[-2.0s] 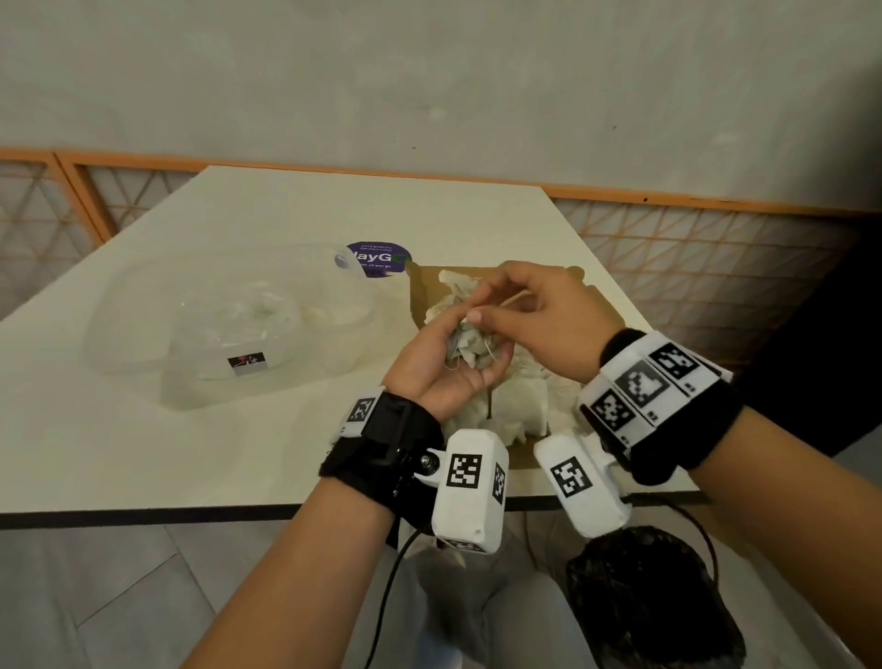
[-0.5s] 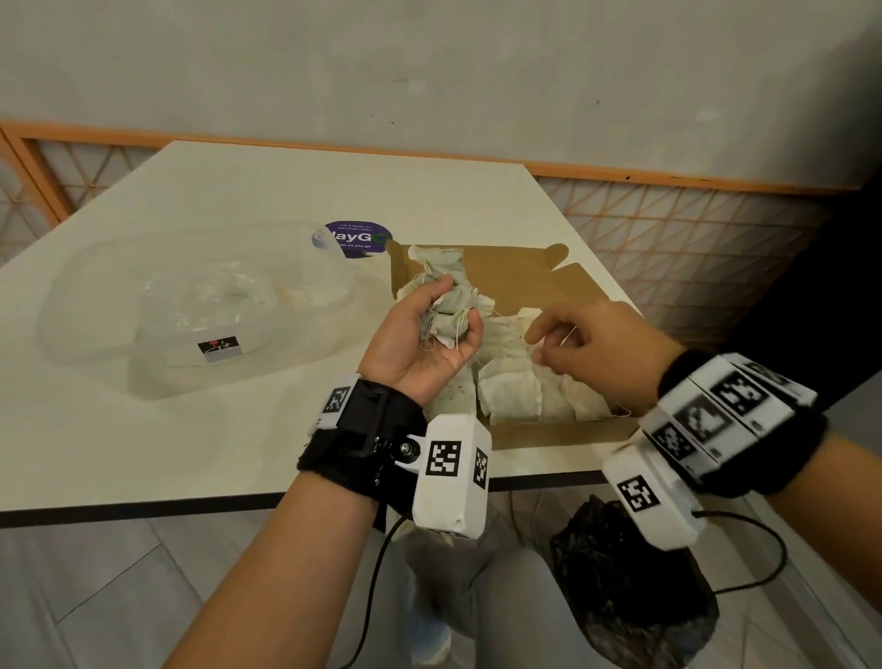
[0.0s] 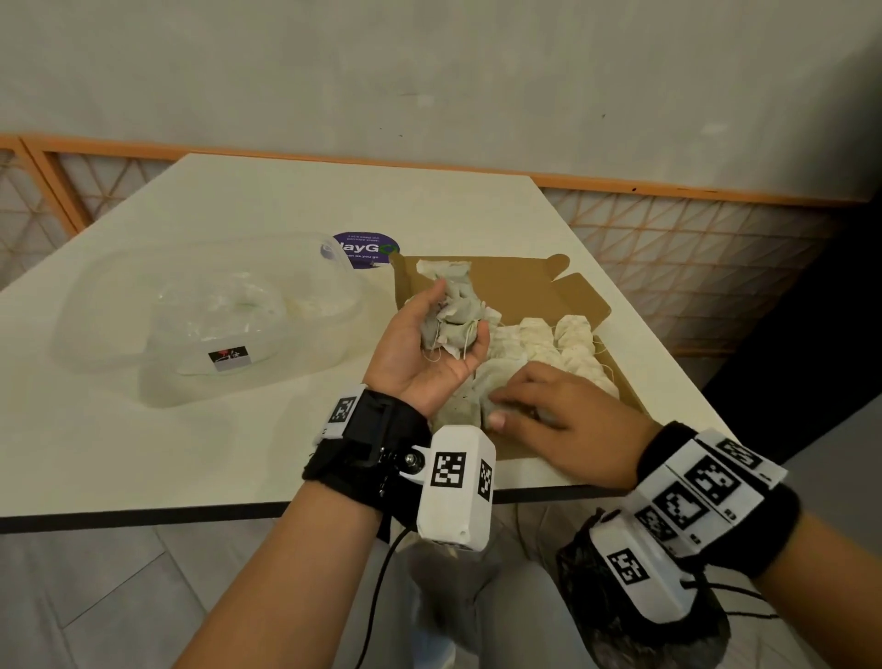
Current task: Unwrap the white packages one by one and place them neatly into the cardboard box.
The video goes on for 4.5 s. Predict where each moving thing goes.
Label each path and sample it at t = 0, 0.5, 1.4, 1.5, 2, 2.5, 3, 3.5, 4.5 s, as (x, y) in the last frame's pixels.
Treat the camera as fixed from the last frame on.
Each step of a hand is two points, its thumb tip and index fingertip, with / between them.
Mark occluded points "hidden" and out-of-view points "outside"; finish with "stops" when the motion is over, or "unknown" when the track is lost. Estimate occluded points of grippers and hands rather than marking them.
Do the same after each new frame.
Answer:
bunch of white tea bags: (455, 314) (469, 328) (462, 325) (453, 321) (451, 320) (456, 319) (460, 326) (464, 322) (449, 319)
white tea bag: (499, 383) (509, 402) (509, 402) (509, 402) hidden hidden hidden hidden hidden
white tea bag: hidden (514, 284) (548, 296) (535, 364) (508, 393) (502, 390) (511, 402) (511, 402) hidden
white tea bag: hidden hidden hidden hidden hidden hidden (489, 291) (506, 288) (516, 414)
left hand: (450, 278)/(459, 285) (491, 298)/(503, 292) (490, 298)/(488, 295) (477, 289)/(473, 291) (469, 285)/(467, 288) (441, 268)/(467, 290) (469, 278)/(492, 280) (501, 311)/(503, 303) (468, 286)/(462, 289)
right hand: (489, 412)/(480, 397) (512, 256)/(515, 260) (562, 282)/(554, 292) (542, 339)/(543, 359) (525, 385)/(530, 391) (488, 418)/(476, 407) (496, 275)/(501, 276) (502, 295)/(519, 264) (529, 392)/(534, 368)

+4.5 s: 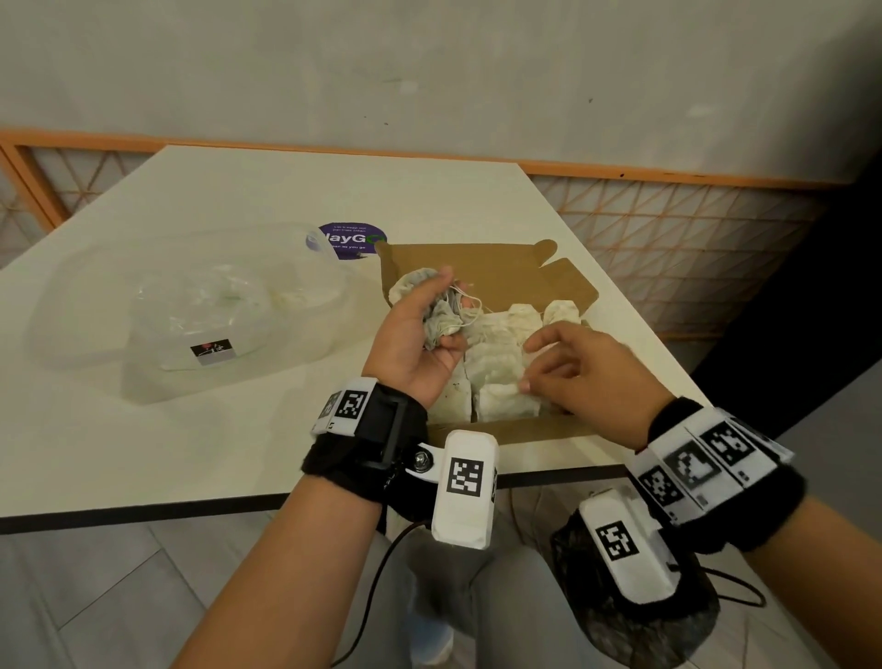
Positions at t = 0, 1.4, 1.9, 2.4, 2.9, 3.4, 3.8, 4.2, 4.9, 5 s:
bunch of white tea bags: (436, 306) (452, 311) (465, 313) (463, 315) (463, 310) (440, 307) (441, 304) (445, 303) (454, 310) (452, 309)
white tea bag: hidden (520, 295) (522, 312) (526, 313) (527, 323) (503, 394) (492, 393) (505, 392) stops
left hand: (454, 273)/(448, 276) (460, 267)/(469, 278) (517, 310)/(513, 304) (507, 312)/(497, 311) (511, 309)/(503, 307) (463, 271)/(462, 282) (420, 259)/(462, 277) (430, 264)/(470, 272) (491, 289)/(494, 289) (484, 282)/(488, 286)
right hand: (518, 378)/(523, 354) (511, 283)/(503, 284) (550, 288)/(512, 299) (552, 291)/(534, 300) (529, 313)/(519, 303) (501, 394)/(496, 383) (492, 407)/(494, 405) (485, 309)/(490, 315) (499, 287)/(491, 265) (489, 302)/(486, 286)

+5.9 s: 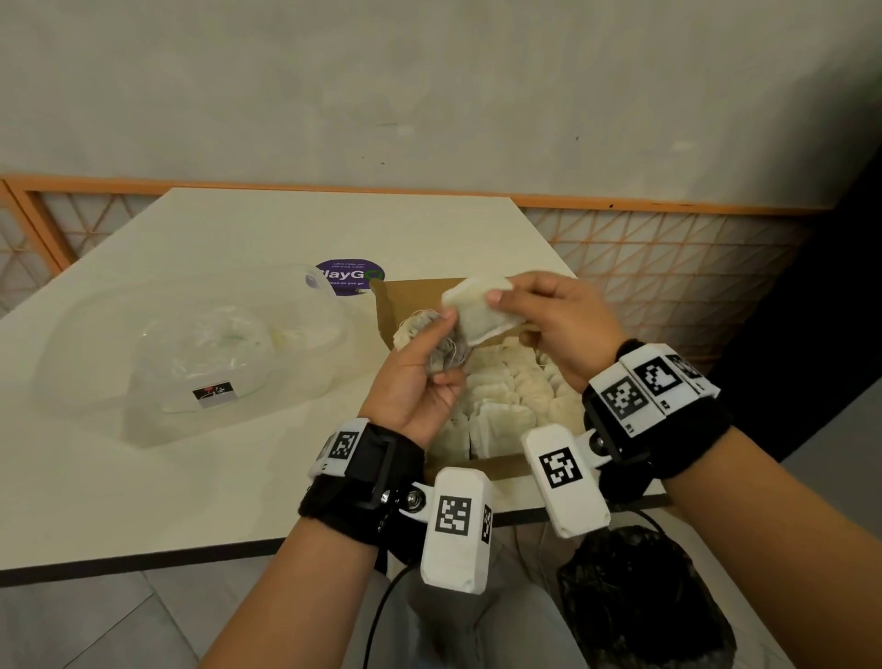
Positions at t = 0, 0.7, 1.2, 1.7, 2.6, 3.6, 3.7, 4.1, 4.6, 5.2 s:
bunch of white tea bags: (434, 341) (422, 339) (431, 340) (448, 348) (516, 346) (515, 354) (514, 354) (506, 357) (439, 309) (499, 324)
white tea bag: (481, 308) (507, 423) stops
white tea bag: hidden hidden hidden hidden hidden (525, 354) (524, 352) (515, 352) (446, 298) (520, 304)
left hand: (455, 314)/(459, 308) (421, 304)/(422, 305) (405, 296)/(451, 305) (448, 304)/(471, 315) (535, 331)/(533, 342) (531, 337)/(533, 340) (522, 347)/(524, 337) (512, 343)/(517, 346) (440, 290)/(444, 301) (509, 287)/(514, 297)
right hand: (485, 294)/(493, 292) (497, 424)/(490, 404) (511, 354)/(537, 318) (462, 316)/(455, 320) (540, 356)/(537, 316) (551, 325)/(547, 311) (553, 317)/(547, 310) (549, 309)/(552, 293) (564, 322)/(568, 299) (519, 291)/(530, 289)

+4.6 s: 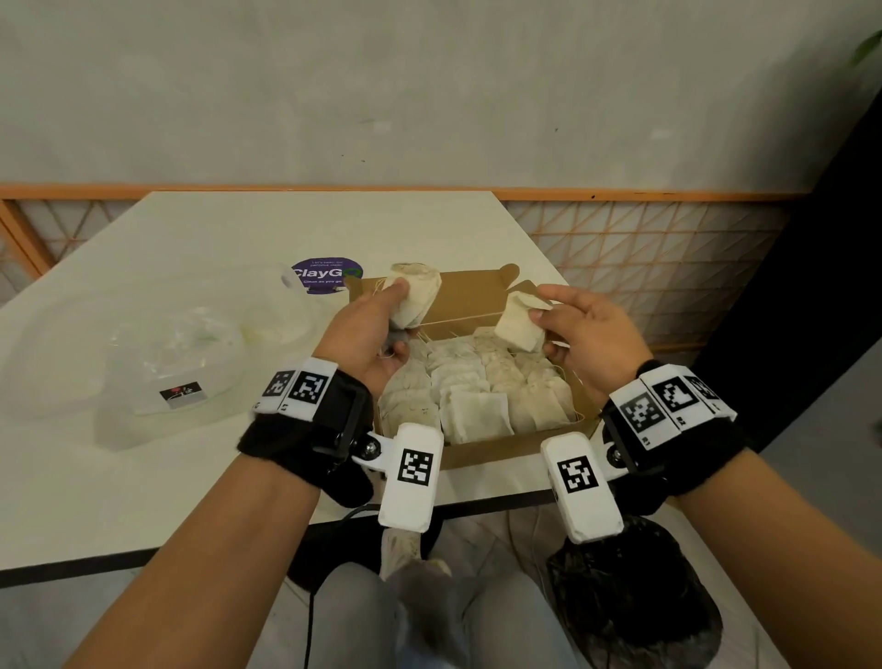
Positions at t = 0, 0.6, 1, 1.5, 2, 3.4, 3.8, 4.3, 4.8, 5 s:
bunch of white tea bags: (407, 303) (464, 317) (475, 329) (363, 360) (370, 360) hidden hidden hidden hidden hidden
white tea bag: (412, 292) (482, 296) (500, 313) (415, 413) (415, 415) (424, 422) (424, 422) (424, 422) (404, 422) (413, 423)
white tea bag: (522, 320) hidden hidden hidden hidden (496, 307) (545, 402) (536, 413) hidden hidden
left hand: (406, 285)/(412, 296) (472, 280)/(478, 289) (491, 309)/(492, 315) (381, 320)/(383, 323) (389, 319)/(388, 320) (417, 334)/(421, 335) (424, 377)/(435, 387) (399, 347)/(408, 339) (387, 366)/(392, 357) (386, 365)/(389, 356)
right hand: (531, 312)/(533, 289) (483, 283)/(492, 280) (490, 306)/(486, 299) (406, 415)/(414, 399) (430, 421)/(437, 416) (505, 302)/(502, 297) (532, 379)/(515, 392) (524, 398)/(510, 365) (398, 437)/(426, 431) (431, 412)/(436, 430)

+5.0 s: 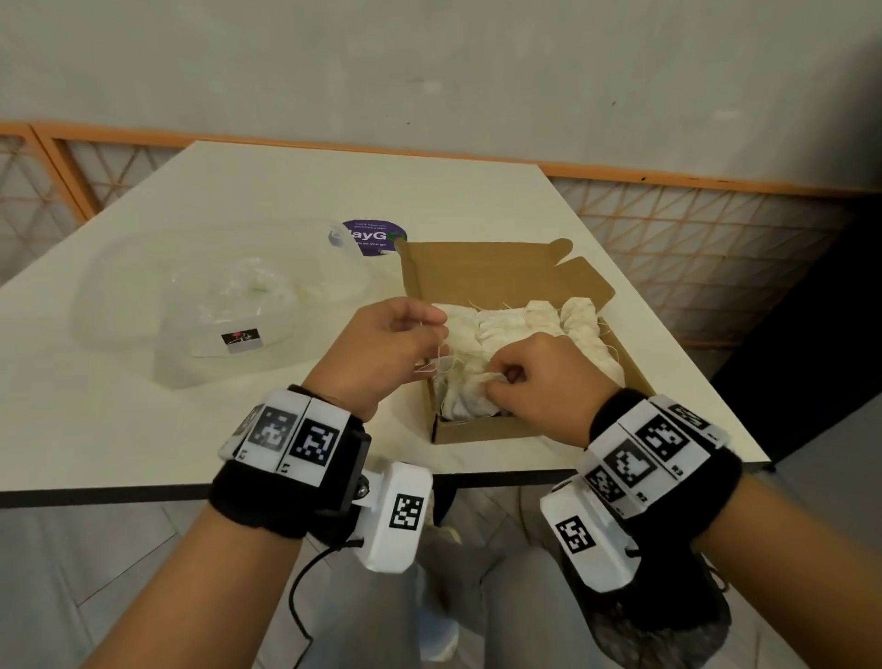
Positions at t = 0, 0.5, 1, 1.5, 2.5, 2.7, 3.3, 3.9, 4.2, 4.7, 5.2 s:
white tea bag: hidden hidden (499, 306) (489, 300) (488, 270) (469, 236) (521, 149) (494, 365) (488, 375) (481, 394) (468, 391)
white tea bag: hidden hidden hidden hidden (467, 327) (465, 337) (510, 313) (628, 376) (609, 376) hidden hidden
left hand: (444, 329)/(448, 320) (439, 324)/(444, 316) (503, 314)/(504, 325) (482, 313)/(479, 305) (480, 270)/(460, 273) (448, 228)/(437, 229) (503, 136)/(485, 135) (477, 346)/(464, 330) (465, 360)/(461, 341) (460, 353)/(459, 339) (459, 311)/(475, 303)
right hand: (485, 380)/(491, 398) (492, 363)/(502, 387) (518, 325)/(509, 311) (490, 312)/(502, 302) (471, 334)/(477, 338) (471, 345)/(471, 349) (514, 321)/(509, 328) (625, 381)/(615, 347) (613, 382)/(602, 334) (495, 372)/(474, 366) (465, 383)/(473, 378)

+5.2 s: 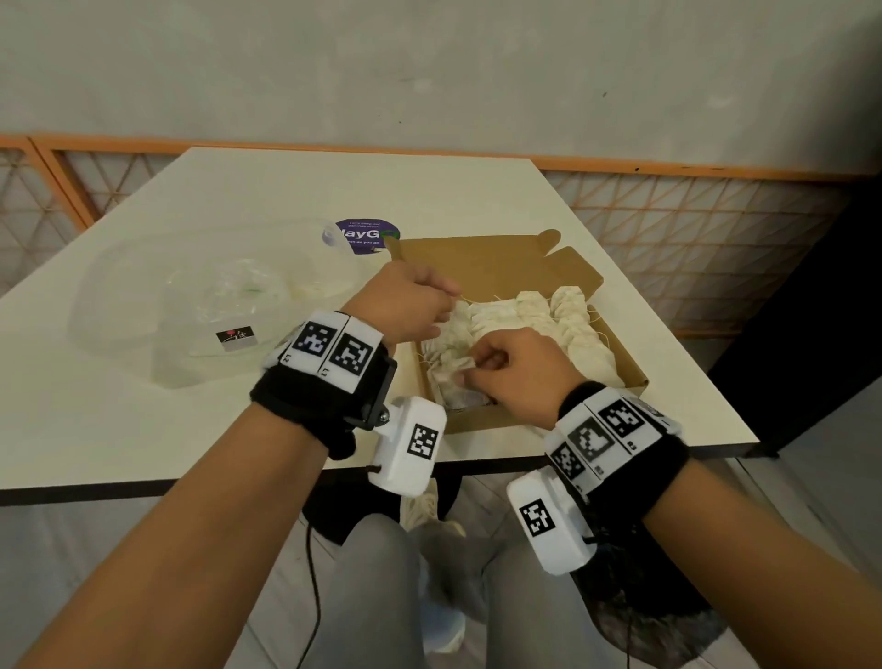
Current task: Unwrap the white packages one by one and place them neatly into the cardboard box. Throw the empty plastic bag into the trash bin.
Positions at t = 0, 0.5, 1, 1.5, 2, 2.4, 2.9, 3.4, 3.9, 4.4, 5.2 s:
brown cardboard box: (511, 331) (511, 331) (511, 331) (511, 331) (511, 331) (511, 331) (511, 331) (501, 332) (494, 303) stops
clear plastic container: (219, 301) (219, 301) (219, 301) (219, 301) (219, 301) (219, 301) (219, 301) (216, 304) (263, 321) (287, 328) (287, 328)
empty clear plastic bag: (229, 295) (229, 295) (229, 295) (229, 295) (229, 295) (229, 295) (229, 295) (229, 295) (229, 295) (272, 321) (363, 242)
left hand: (447, 303)/(462, 295) (401, 330)/(417, 311) (406, 355)/(413, 357) (428, 312)/(447, 278) (427, 361)/(453, 347) (477, 380)/(481, 365) (503, 397)/(488, 380) (343, 306)/(358, 274) (378, 350)/(404, 328) (263, 277)/(269, 273) (336, 265)/(349, 250)
right hand: (456, 374)/(464, 368) (477, 358)/(478, 362) (485, 353)/(478, 339) (482, 335)/(470, 333) (521, 336)/(496, 335) (587, 379)/(577, 391) (596, 359)/(570, 361) (618, 363)/(607, 316) (590, 344)/(578, 324) (564, 279)/(589, 230) (404, 253)/(413, 202)

